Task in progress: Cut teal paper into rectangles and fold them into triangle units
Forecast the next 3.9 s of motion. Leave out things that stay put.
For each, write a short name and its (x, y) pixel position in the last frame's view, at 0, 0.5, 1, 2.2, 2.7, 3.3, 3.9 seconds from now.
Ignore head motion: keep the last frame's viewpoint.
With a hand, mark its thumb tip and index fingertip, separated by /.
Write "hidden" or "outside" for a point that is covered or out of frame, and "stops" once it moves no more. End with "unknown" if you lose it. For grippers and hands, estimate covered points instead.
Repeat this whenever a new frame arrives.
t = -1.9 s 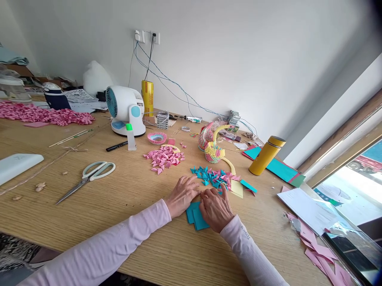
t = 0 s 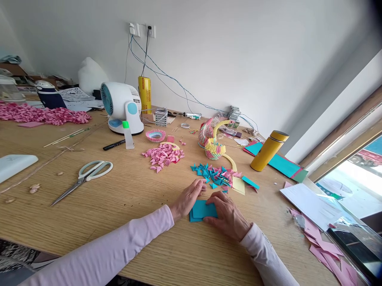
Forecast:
teal paper rectangle: hidden hidden (206, 209) (214, 192) (209, 190) stops
left hand: (201, 180)/(208, 182) (202, 178)/(210, 182) (202, 178)/(211, 184) (209, 190)/(203, 190) (205, 180)/(204, 185) (204, 180)/(205, 184) (206, 183)/(207, 186)
right hand: (206, 218)/(206, 205) (207, 217)/(207, 207) (213, 202)/(209, 204) (230, 184)/(219, 188) (224, 190)/(219, 196) (215, 199)/(217, 199) (219, 193)/(218, 197)

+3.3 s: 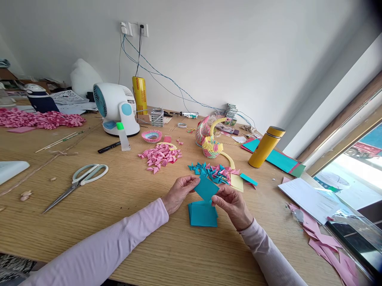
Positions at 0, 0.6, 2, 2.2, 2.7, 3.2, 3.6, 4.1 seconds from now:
teal paper rectangle: (206, 188) (206, 187) (210, 180) (212, 185) (218, 203) (215, 204) (213, 204) (211, 203)
teal paper rectangle: hidden (213, 193) (204, 213) stops
left hand: (201, 180)/(202, 183) (203, 182)/(205, 185) (201, 181)/(199, 183) (203, 184)/(201, 186) (209, 196)/(208, 198) (209, 195)/(209, 196) (208, 190)/(209, 194) (206, 188)/(208, 192)
right hand: (212, 198)/(215, 197) (216, 191)/(215, 195) (221, 189)/(219, 194) (224, 185)/(223, 197) (221, 190)/(217, 201) (218, 192)/(213, 199) (217, 195)/(214, 204) (215, 196)/(212, 202)

